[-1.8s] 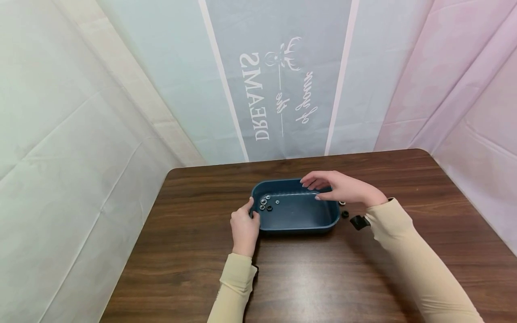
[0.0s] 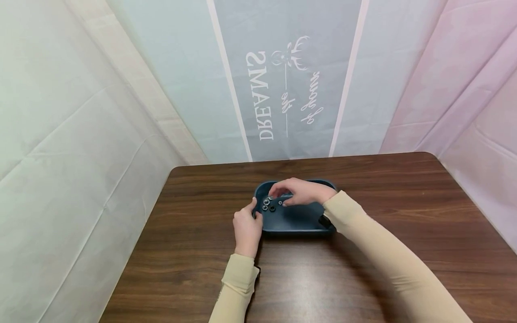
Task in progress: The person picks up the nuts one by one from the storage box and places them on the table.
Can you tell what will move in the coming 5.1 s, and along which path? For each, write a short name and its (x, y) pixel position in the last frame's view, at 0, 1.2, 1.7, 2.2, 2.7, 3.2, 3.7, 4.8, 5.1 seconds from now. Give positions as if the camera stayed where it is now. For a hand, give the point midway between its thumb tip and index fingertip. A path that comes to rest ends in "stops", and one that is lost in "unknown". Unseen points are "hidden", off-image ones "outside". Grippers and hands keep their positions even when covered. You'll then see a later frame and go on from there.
black hex nut: (272, 209) (272, 209) (276, 211) (279, 212) (279, 213) (279, 213) (280, 214) (282, 204) (283, 202)
right hand: (280, 202) (277, 208) (277, 210) (278, 212) (279, 213) (279, 213) (280, 212) (282, 202) (281, 201)

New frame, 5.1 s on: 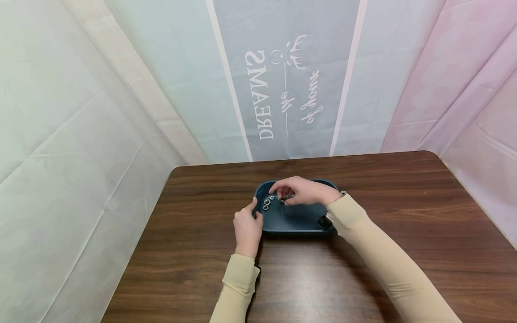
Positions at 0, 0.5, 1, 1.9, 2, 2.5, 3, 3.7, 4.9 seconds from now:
black hex nut: (283, 201) (286, 198) (297, 199) (316, 207) (319, 207) (330, 208) (342, 208) (356, 218) (355, 229)
right hand: (281, 200) (285, 197) (295, 198) (315, 204) (317, 205) (329, 205) (344, 205) (357, 215) (356, 229)

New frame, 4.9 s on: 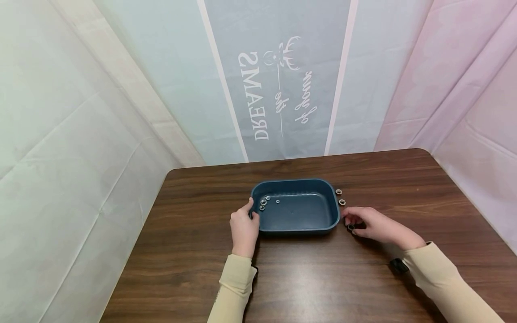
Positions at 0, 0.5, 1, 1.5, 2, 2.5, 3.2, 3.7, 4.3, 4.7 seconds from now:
right hand: (351, 227) (351, 227) (353, 226) (361, 216) (351, 204) (332, 194) (302, 189) (292, 188) (282, 185) (277, 188)

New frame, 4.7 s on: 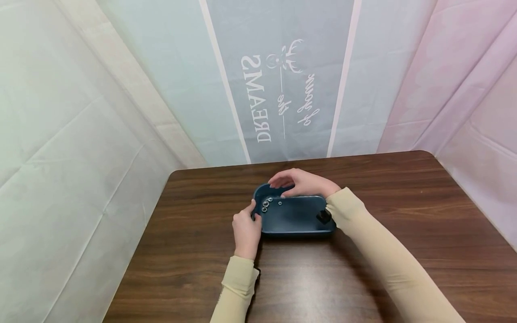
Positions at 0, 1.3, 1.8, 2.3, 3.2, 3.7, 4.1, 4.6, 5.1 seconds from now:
large silver hex nut: (266, 204) (266, 204) (267, 206) (269, 211) (271, 213) (272, 212) (272, 209) (273, 205) (276, 200)
right hand: (279, 191) (271, 207) (271, 208) (271, 211) (271, 213) (272, 212) (271, 209) (272, 205) (276, 199)

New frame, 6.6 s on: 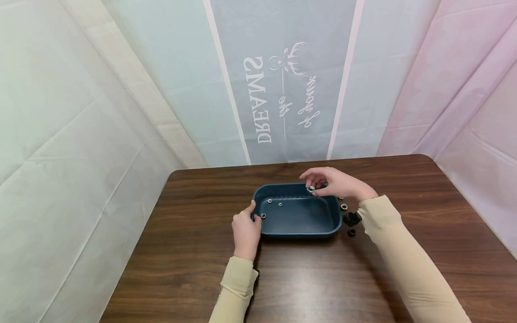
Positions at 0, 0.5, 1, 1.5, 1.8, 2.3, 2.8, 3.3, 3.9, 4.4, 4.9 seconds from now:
large silver hex nut: (311, 188) (329, 186) (342, 188) (350, 192) stops
right hand: (311, 187) (330, 184) (344, 186) (354, 190) (355, 192) (354, 194) (355, 194) (355, 194) (350, 184) (339, 182) (324, 183)

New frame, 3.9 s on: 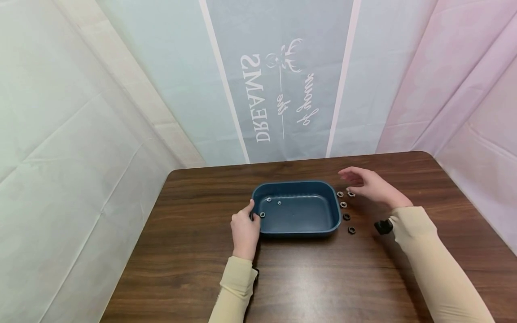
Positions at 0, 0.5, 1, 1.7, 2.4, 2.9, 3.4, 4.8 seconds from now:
right hand: (349, 182) (338, 180) (323, 181) (297, 187) (275, 195) (270, 205) (267, 214) (270, 217)

